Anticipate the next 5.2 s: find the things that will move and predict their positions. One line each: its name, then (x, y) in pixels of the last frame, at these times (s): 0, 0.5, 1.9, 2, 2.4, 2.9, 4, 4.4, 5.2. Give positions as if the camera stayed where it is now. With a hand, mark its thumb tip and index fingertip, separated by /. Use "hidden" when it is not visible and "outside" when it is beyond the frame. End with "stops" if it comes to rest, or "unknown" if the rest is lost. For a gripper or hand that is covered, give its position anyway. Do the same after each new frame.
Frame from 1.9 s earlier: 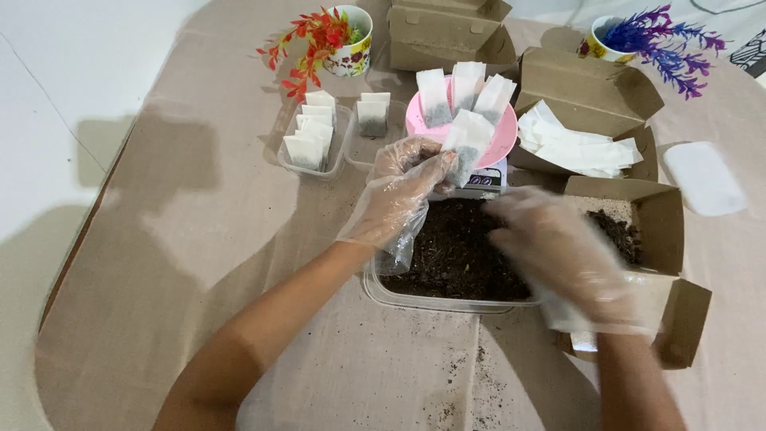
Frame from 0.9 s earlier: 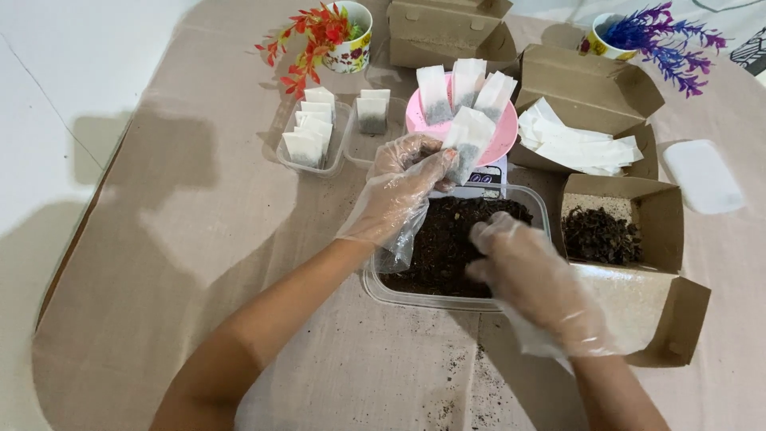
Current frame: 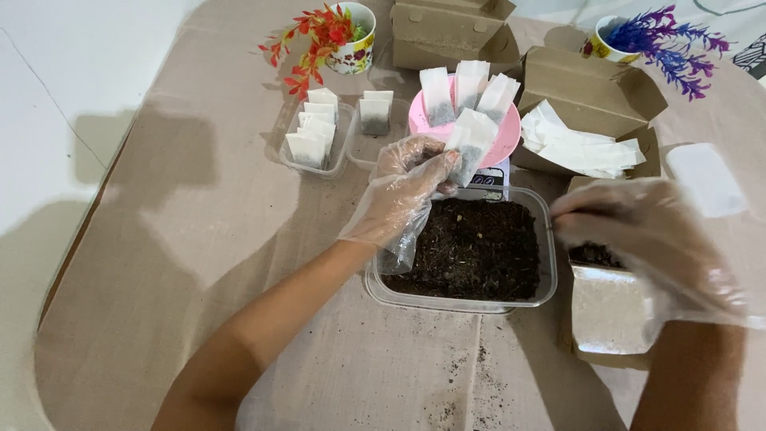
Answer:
right hand: (562, 229)/(552, 217) (614, 206)/(602, 210) (497, 247)/(480, 228) (467, 258)/(455, 241) (473, 248)/(467, 235) (470, 253)/(463, 249) (529, 243)/(515, 234) (634, 286)/(605, 216) (511, 228)/(508, 224)

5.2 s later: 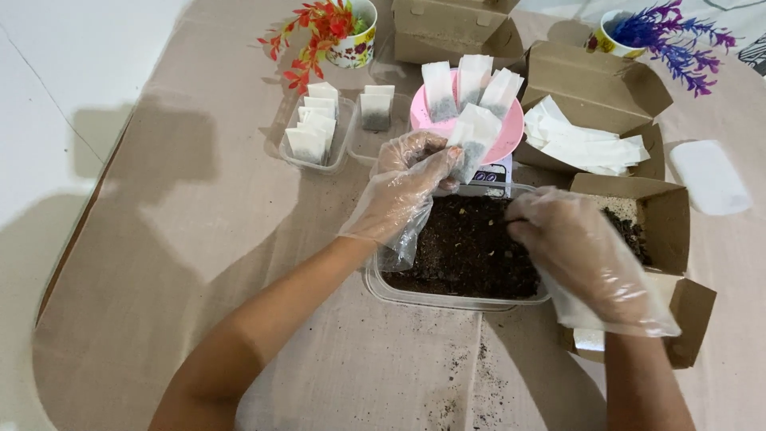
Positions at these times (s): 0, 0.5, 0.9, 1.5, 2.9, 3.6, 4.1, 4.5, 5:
right hand: (513, 226)/(510, 222) (522, 244)/(513, 242) (514, 236)/(505, 240) (665, 258)/(630, 235) (500, 254)/(496, 254) (496, 273)/(499, 257) (524, 234)/(509, 239) (518, 234)/(507, 233) (621, 223)/(610, 223)

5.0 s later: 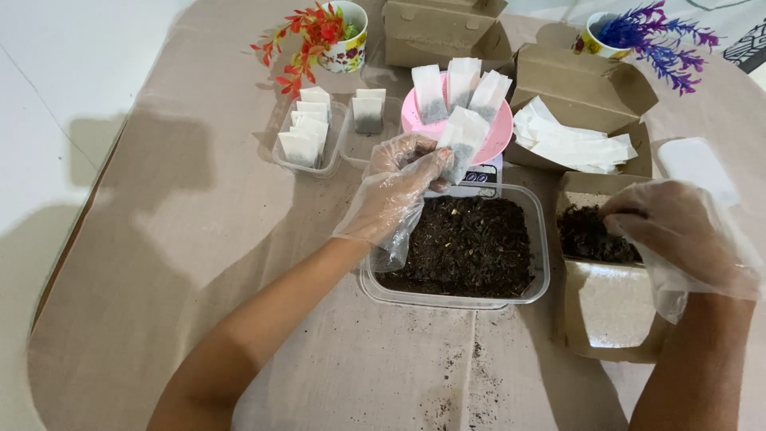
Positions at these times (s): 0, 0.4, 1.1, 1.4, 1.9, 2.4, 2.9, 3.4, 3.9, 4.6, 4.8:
left hand: (450, 154)/(455, 159) (447, 154)/(452, 151) (455, 147)/(453, 152) (455, 145)/(453, 152) (459, 146)/(456, 149) (455, 148)/(453, 151) (457, 145)/(455, 148) (460, 143)/(453, 142) (468, 145)/(450, 142) (447, 151)/(451, 150) (448, 151)/(454, 149)
right hand: (611, 219)/(600, 220) (598, 245)/(572, 187) (487, 230)/(463, 232) (485, 233)/(463, 221) (400, 274)/(418, 251) (440, 231)/(428, 231) (465, 218)/(448, 213) (464, 229)/(451, 228) (470, 231)/(458, 220) (589, 216)/(569, 208) (465, 247)/(447, 241)

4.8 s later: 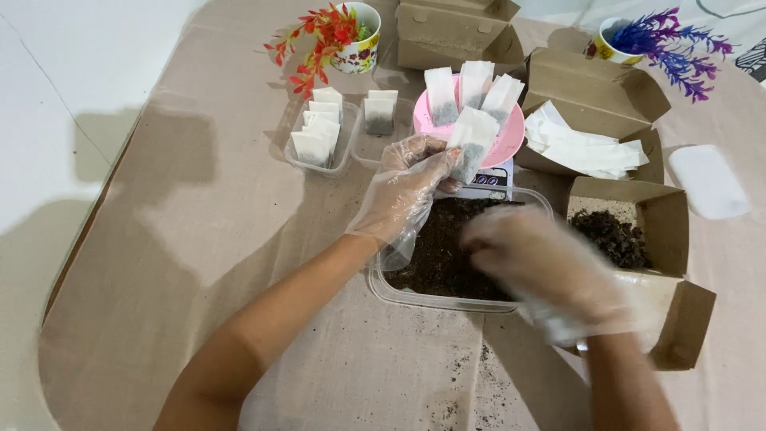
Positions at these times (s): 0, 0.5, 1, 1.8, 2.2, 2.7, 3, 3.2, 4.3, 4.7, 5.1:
left hand: (459, 155)/(464, 153) (467, 147)/(464, 153) (477, 151)/(465, 152) (478, 151)/(466, 150) (458, 157)/(462, 157) (460, 157)/(462, 153) (469, 150)/(463, 154) (475, 148)/(468, 154) (475, 147)/(464, 149) (472, 151)/(462, 153) (468, 149)/(463, 154)
right hand: (474, 250)/(455, 244) (456, 236)/(448, 228) (450, 237)/(438, 239) (448, 245)/(438, 244) (558, 216)/(550, 207) (514, 227)/(501, 218) (418, 267)/(416, 249) (449, 239)/(437, 236) (473, 224)/(460, 224) (471, 222)/(461, 224) (461, 214)/(452, 219)

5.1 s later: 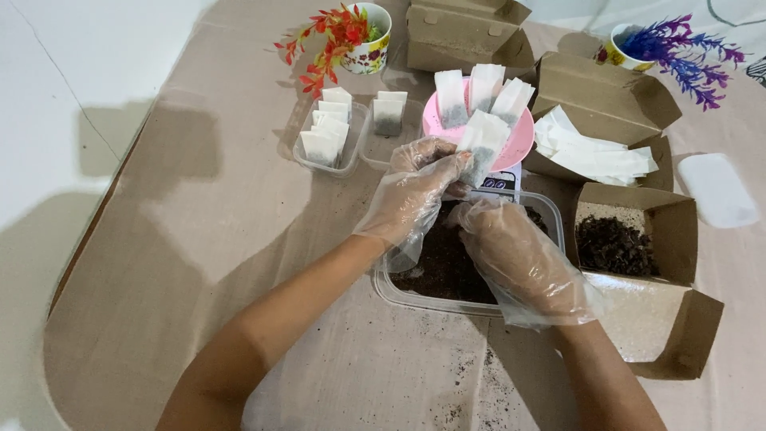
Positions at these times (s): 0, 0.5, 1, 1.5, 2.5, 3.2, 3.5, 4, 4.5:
right hand: (468, 216)/(459, 221) (483, 235)/(470, 229) (503, 230)/(488, 231) (567, 217)/(552, 203) (487, 234)/(460, 225) (514, 219)/(512, 228) (455, 258)/(443, 245) (428, 263)/(429, 245) (444, 239)/(444, 244)

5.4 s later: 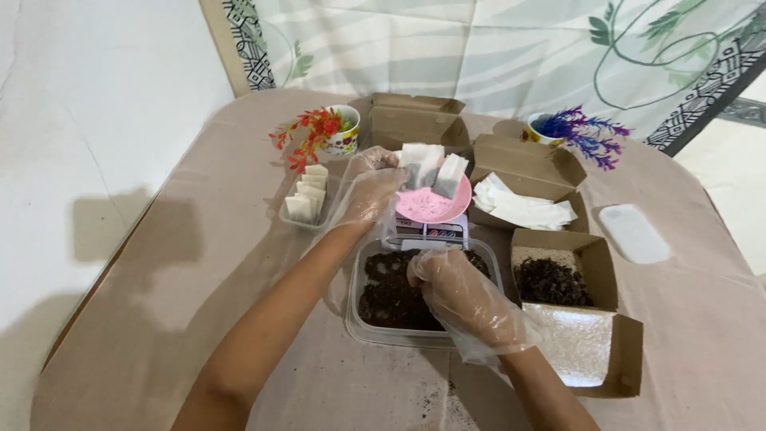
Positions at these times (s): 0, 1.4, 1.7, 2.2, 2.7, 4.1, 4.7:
filled white tea bag: (408, 168) (399, 181) stops
empty white tea bag: hidden hidden (528, 213) (530, 192) (548, 151) (466, 214) (418, 211)
left hand: (401, 173)/(400, 169) (496, 201)/(502, 209) (493, 214)/(492, 214) (505, 175)/(496, 173) (496, 186)/(504, 172) (348, 233)/(414, 230) (408, 190)/(414, 189)
right hand: (414, 284)/(410, 273) (418, 314)/(408, 300) (424, 307)/(426, 304) (426, 303)/(419, 287) (432, 284)/(414, 282) (500, 216)/(502, 202) (432, 248)/(406, 233)

